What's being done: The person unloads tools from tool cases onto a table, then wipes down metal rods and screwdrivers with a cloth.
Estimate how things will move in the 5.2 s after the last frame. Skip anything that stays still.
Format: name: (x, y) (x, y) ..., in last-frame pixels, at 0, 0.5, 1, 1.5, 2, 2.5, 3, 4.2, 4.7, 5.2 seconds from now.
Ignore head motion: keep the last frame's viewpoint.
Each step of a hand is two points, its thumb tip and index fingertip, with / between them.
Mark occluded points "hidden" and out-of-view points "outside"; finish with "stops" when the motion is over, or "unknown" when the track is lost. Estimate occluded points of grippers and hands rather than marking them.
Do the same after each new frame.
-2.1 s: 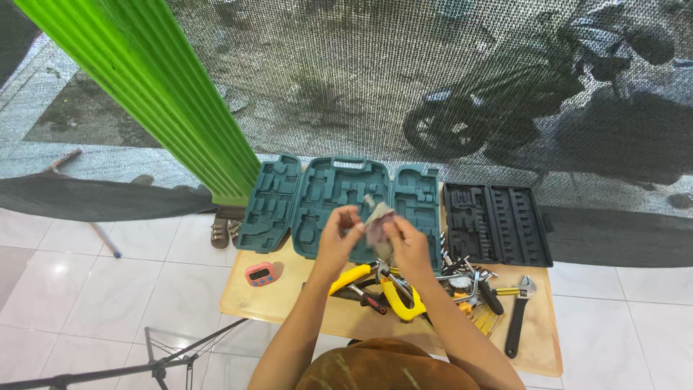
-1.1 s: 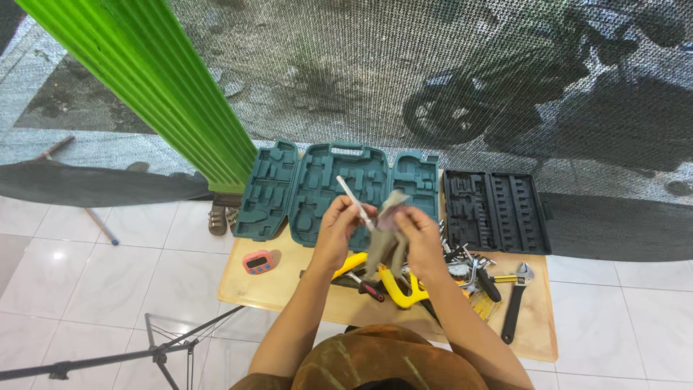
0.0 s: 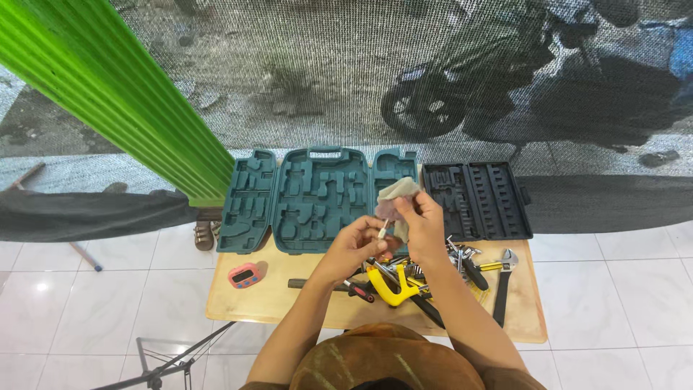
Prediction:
grey and mauve cloth: (395, 202) (395, 200) (380, 206) (374, 223) (385, 230) (388, 232) (395, 226) (403, 212) stops
silver metal rod: (383, 227) (383, 225) (384, 182) (357, 198) (358, 198) (360, 199) (366, 200) (377, 221) (406, 192) (405, 196)
left hand: (382, 238)/(387, 230) (379, 231)/(380, 223) (372, 222)/(364, 209) (364, 209)/(365, 203) (363, 207)/(361, 193) (372, 212)/(371, 191) (371, 214)/(369, 196) (387, 234)/(393, 225) (387, 225)/(381, 207) (389, 236)/(390, 209)
right hand: (396, 201)/(393, 193) (397, 202)/(394, 195) (379, 215)/(378, 203) (375, 229)/(371, 219) (381, 231)/(380, 216) (385, 230)/(384, 215) (392, 222)/(390, 211) (397, 221)/(396, 212) (392, 219)/(389, 217) (398, 223)/(393, 217)

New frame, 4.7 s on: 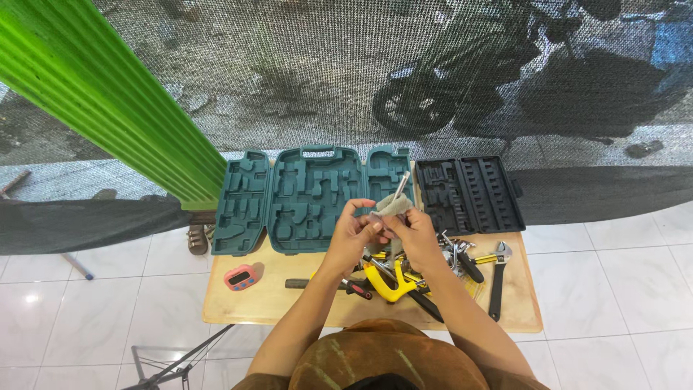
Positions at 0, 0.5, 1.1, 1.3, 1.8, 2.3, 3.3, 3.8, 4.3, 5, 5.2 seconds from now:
grey and mauve cloth: (394, 209) (395, 213) (421, 210) (423, 208) (400, 213) (390, 214) (388, 234) (416, 199) (398, 210) stops
silver metal rod: (398, 190) (398, 193) (399, 228) (400, 228) (414, 192) (395, 189) (361, 200) (369, 208) (389, 236) stops
left hand: (380, 223)/(374, 205) (383, 233)/(383, 207) (384, 241)/(385, 220) (385, 238)/(389, 228) (384, 227)/(394, 227) (380, 227)/(384, 225) (370, 210)/(372, 194) (372, 211)/(379, 199) (394, 244)/(398, 235) (392, 237)/(394, 222) (392, 235)/(388, 225)
right hand: (385, 216)/(382, 215) (392, 221)/(387, 215) (423, 203)/(415, 198) (430, 197)/(423, 192) (396, 216)/(392, 214) (388, 218)/(387, 214) (385, 227)/(380, 224) (418, 203)/(410, 197) (412, 196)/(397, 202) stops

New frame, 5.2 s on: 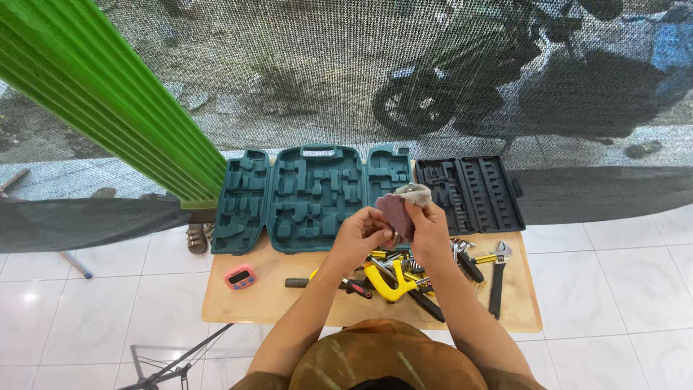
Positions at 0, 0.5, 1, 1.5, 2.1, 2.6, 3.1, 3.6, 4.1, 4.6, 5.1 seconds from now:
grey and mauve cloth: (400, 208) (385, 217) (381, 222) (385, 223) (383, 226) (388, 224) (407, 200) (402, 213) (409, 222) (433, 231) (455, 241)
silver metal rod: (393, 234) (389, 185) (355, 200) (359, 202) (350, 197) (354, 196) (388, 218) (407, 206) (424, 194) (436, 202) (435, 214)
left hand: (391, 235)/(387, 225) (377, 229)/(371, 212) (364, 209)/(363, 201) (356, 202)/(360, 194) (361, 207)/(365, 197) (369, 212)/(373, 196) (387, 230)/(395, 214) (387, 227)/(384, 226) (402, 243)/(407, 224) (417, 224)/(424, 209) (434, 209)/(433, 201)
right hand: (412, 201)/(400, 199) (389, 215)/(381, 209) (378, 229)/(378, 221) (383, 226)/(377, 218) (383, 224)/(376, 214) (390, 222)/(385, 215) (418, 196)/(412, 189) (422, 200)/(410, 196) (418, 217)/(412, 213) (441, 226)/(437, 224) (458, 234)/(453, 230)

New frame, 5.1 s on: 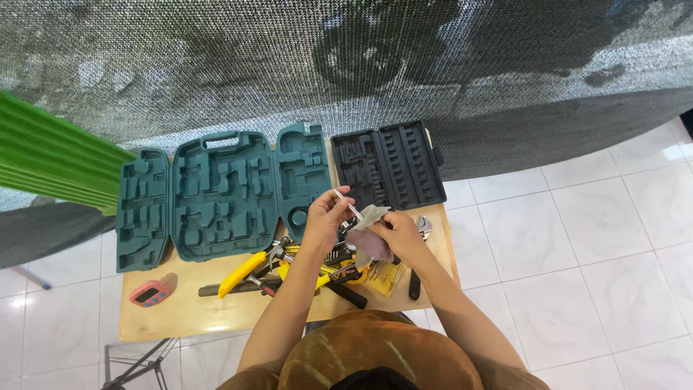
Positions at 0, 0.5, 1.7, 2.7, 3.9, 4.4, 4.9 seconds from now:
grey and mauve cloth: (369, 234) (395, 204) (390, 195) (395, 192) stops
silver metal rod: (349, 206) (369, 206) (344, 170) (353, 154) (350, 149) stops
left hand: (347, 200)/(349, 190) (358, 211)/(349, 209) (348, 177)/(347, 177) (359, 170)/(349, 161) (354, 162)/(352, 160) stops
right hand: (371, 226)/(368, 221) (397, 200)/(393, 192) (387, 191)/(384, 183) (393, 187)/(391, 178) stops

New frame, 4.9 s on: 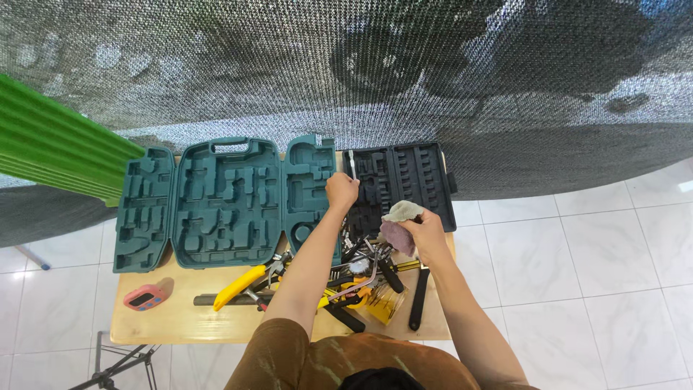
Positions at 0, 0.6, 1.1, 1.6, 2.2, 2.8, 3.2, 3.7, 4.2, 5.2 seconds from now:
grey and mauve cloth: (400, 225) (398, 225) (398, 224) (394, 217) (377, 220) (371, 242) (366, 246) (342, 253) (310, 268) (313, 269)
yellow and black screwdriver: hidden hidden hidden hidden hidden hidden hidden (309, 258) (291, 234) (297, 240)
left hand: (358, 180)/(351, 183) (360, 182)/(350, 184) (360, 181)/(355, 186) (376, 192)/(374, 186) (349, 219)/(351, 215) (332, 266)/(331, 259) (331, 269)/(330, 263) (298, 238)/(298, 236) (288, 236)/(292, 229) (286, 243)/(297, 242)
right hand: (397, 219)/(396, 211) (397, 220)/(394, 211) (395, 219)/(393, 210) (393, 217)/(391, 207) (394, 213)/(387, 203) (390, 229)/(385, 221) (384, 234)/(380, 226) (353, 242)/(345, 234) (306, 269)/(304, 261) (315, 265)/(311, 252)

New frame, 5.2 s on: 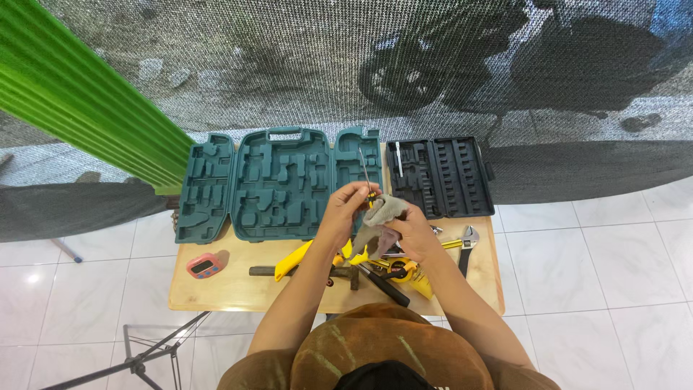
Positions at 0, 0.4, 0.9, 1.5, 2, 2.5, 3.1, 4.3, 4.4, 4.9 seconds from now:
grey and mauve cloth: (380, 223) (387, 217) (404, 197) (394, 206) (409, 195) (397, 195) (398, 195) (397, 202) stops
yellow and black screwdriver: (370, 193) (373, 192) (371, 197) (409, 179) (385, 221) (392, 210) (393, 209) (390, 188) (402, 175) (387, 188)
left hand: (365, 190)/(373, 191) (371, 198)/(376, 196) (369, 202)/(367, 197) (382, 215)/(383, 211) (389, 229)/(379, 221) (387, 212)/(385, 207) (386, 209)/(387, 202) (381, 211)/(380, 195) (384, 215)/(384, 201) (381, 203)/(374, 195)
right hand: (383, 219)/(378, 209) (390, 214)/(386, 202) (427, 194)/(414, 182) (393, 206)/(391, 197) (419, 187)/(419, 180) (402, 194)/(395, 190) (402, 195)/(397, 188) (397, 204)/(393, 192) stops

